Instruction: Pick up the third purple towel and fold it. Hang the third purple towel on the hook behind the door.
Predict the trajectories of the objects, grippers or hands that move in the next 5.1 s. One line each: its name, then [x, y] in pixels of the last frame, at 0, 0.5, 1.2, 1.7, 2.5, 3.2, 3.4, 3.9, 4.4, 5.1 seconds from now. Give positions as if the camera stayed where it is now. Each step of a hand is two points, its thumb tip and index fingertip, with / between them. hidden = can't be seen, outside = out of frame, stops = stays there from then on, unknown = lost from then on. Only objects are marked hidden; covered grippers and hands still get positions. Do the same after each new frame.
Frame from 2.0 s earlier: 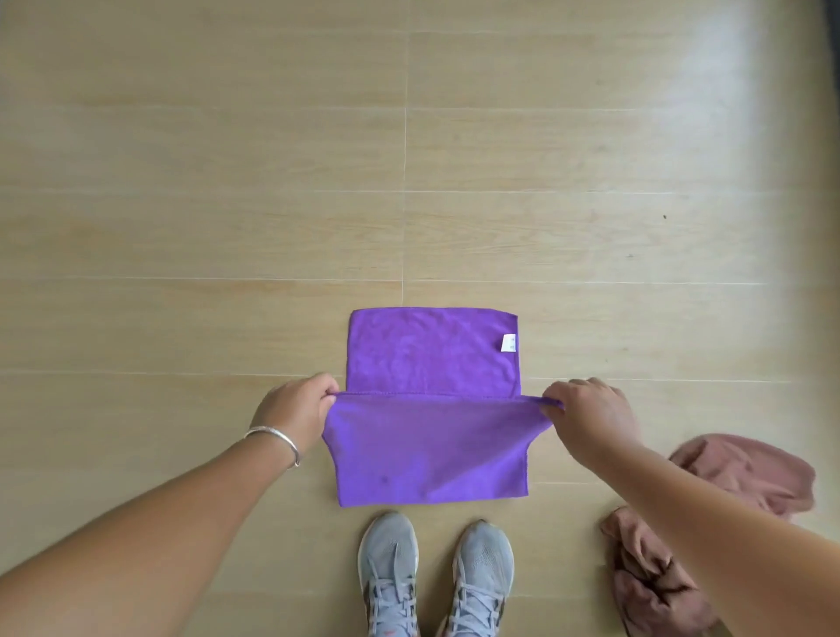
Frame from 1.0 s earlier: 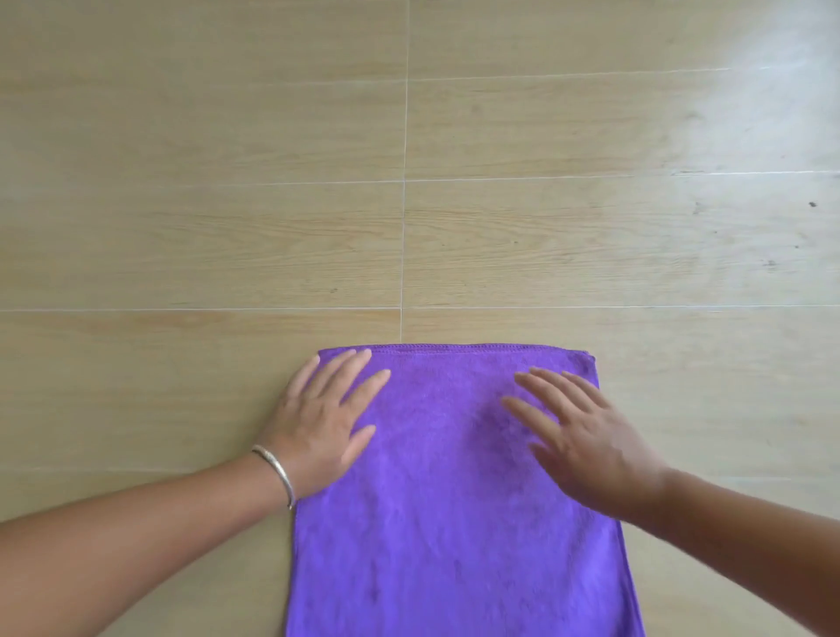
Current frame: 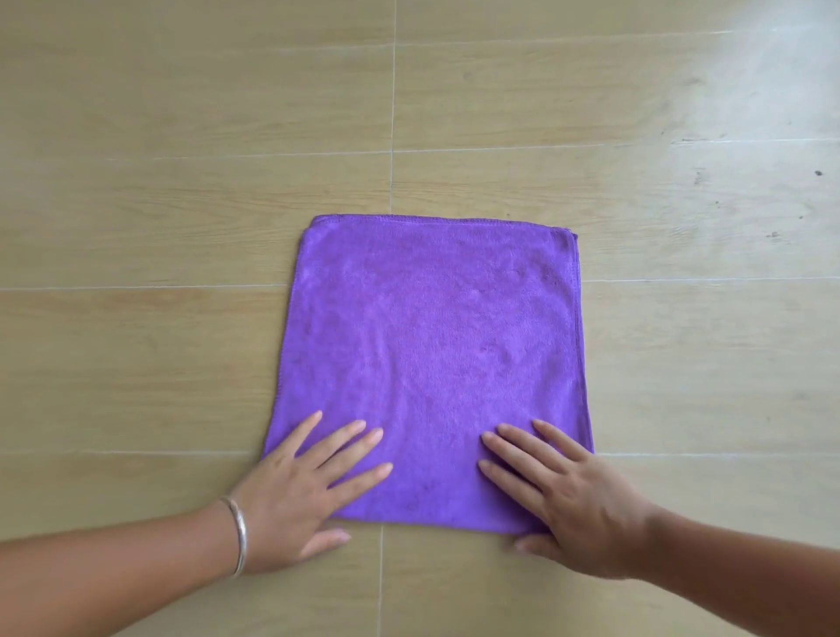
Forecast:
left hand: [342, 536]/[376, 461] [286, 482]/[330, 454] unknown
right hand: [517, 538]/[492, 455] [546, 511]/[508, 463] unknown

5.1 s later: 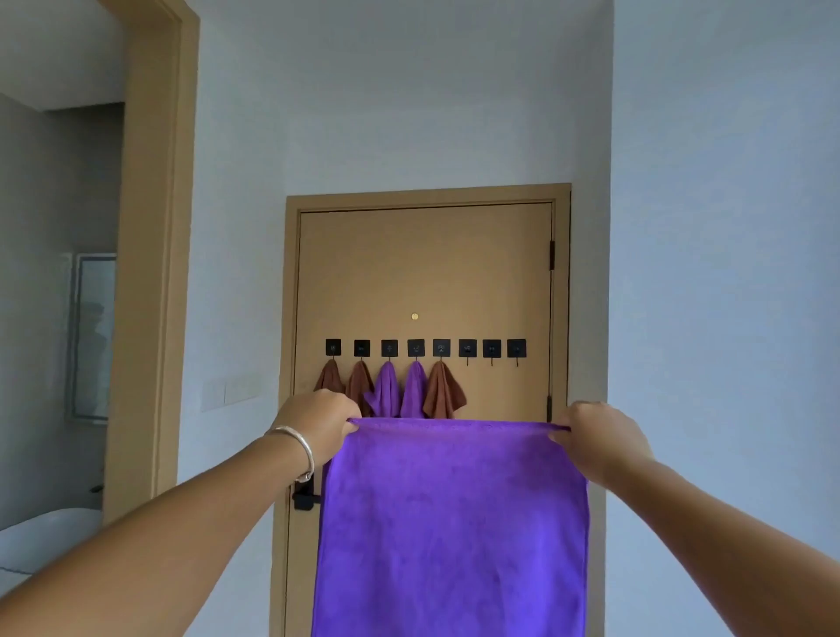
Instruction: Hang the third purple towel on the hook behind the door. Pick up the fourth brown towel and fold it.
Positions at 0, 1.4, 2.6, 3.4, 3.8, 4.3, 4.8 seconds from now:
purple towel: [453, 539] [458, 393] [463, 396] [466, 405] [464, 396] stops
left hand: [354, 415]/[351, 433] [414, 366]/[430, 369] [451, 375]/[459, 371] [451, 404]/[455, 401] [453, 371]/[449, 375] [492, 358]/[491, 337] [535, 364]/[538, 340]
right hand: [551, 424]/[559, 443] [504, 363]/[492, 369] [478, 380]/[473, 374] [477, 400]/[474, 396] [483, 376]/[482, 378] [506, 365]/[512, 348] [544, 372]/[553, 351]

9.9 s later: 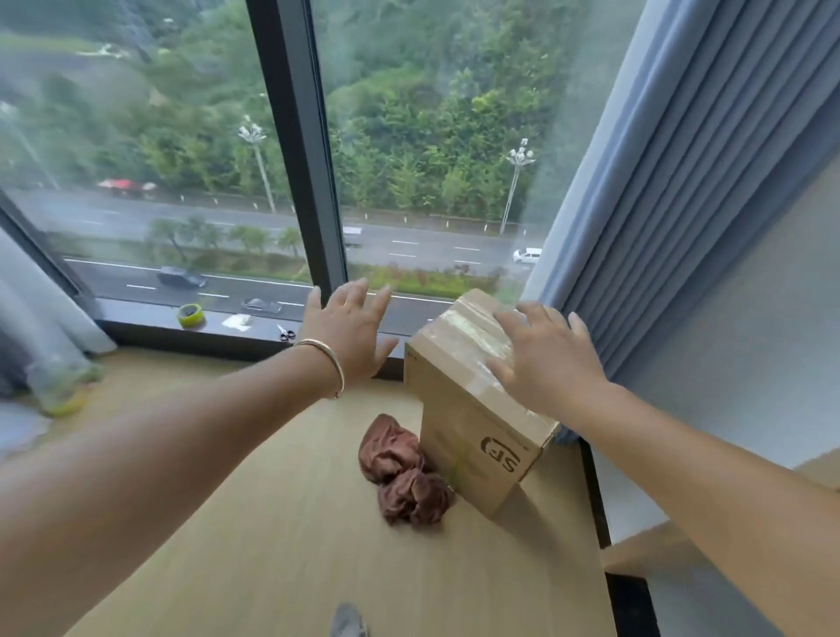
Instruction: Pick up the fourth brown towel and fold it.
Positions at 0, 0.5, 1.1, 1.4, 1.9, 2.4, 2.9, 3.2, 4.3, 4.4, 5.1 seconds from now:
brown towel: [390, 449] [390, 449] [390, 449] [385, 445] [370, 439] [313, 436] [216, 464] [154, 573] [115, 625] [138, 621] [233, 586]
left hand: [398, 331]/[388, 277] [340, 391]/[334, 369] [364, 461]/[364, 457] [380, 453]/[380, 452] [370, 457]/[370, 450] [292, 424]/[294, 422] [165, 493]/[167, 498] [132, 520]/[135, 524] outside [160, 636]/[148, 635] outside
right hand: [486, 351]/[494, 308] [381, 391]/[386, 368] [383, 461]/[381, 446] [387, 452]/[382, 446] [370, 450]/[370, 448] [297, 400]/[299, 398] [204, 426]/[205, 425] [144, 518]/[143, 506] [155, 581]/[155, 579] [201, 563]/[190, 564] [278, 628]/[276, 617]

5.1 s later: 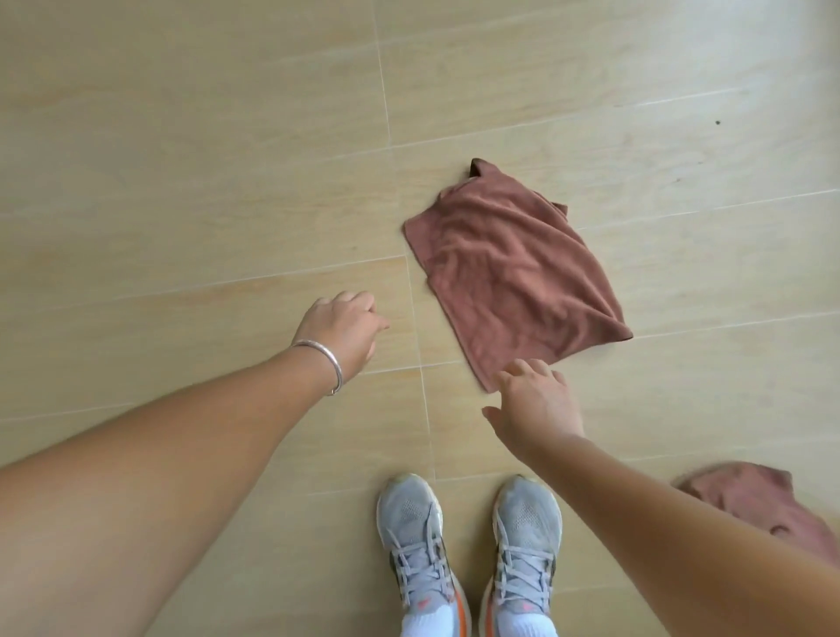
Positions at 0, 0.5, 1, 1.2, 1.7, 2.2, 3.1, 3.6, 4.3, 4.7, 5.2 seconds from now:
brown towel: [514, 273] [515, 271] [510, 273] [488, 270] [432, 187] outside [376, 474] [445, 502] [453, 390] [451, 399] [441, 362]
left hand: [371, 334]/[391, 319] [402, 236]/[418, 226] [400, 250]/[403, 248] [365, 261]/[372, 253] [215, 128]/[234, 144] unknown
right hand: [479, 404]/[490, 383] [486, 380]/[493, 369] [497, 358]/[495, 352] [512, 354]/[503, 351] [589, 194]/[595, 198] unknown

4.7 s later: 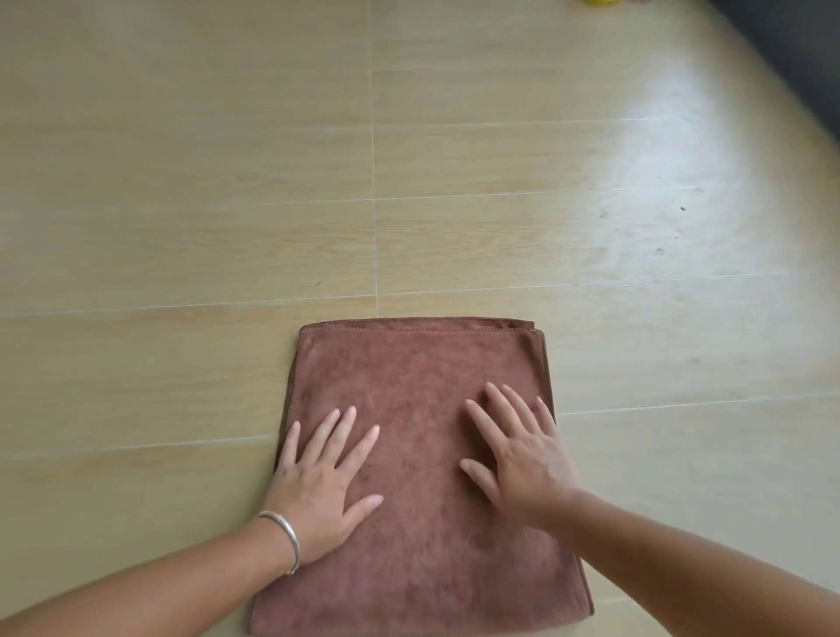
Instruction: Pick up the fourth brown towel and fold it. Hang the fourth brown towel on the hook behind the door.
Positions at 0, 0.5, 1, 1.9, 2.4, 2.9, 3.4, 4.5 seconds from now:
brown towel: [420, 473] [409, 414] [405, 408] hidden hidden hidden hidden hidden
left hand: [376, 500]/[369, 436] [365, 508]/[377, 437] [285, 548]/[309, 505] unknown
right hand: [464, 458]/[472, 402] [448, 463]/[443, 407] [494, 541]/[470, 502] unknown

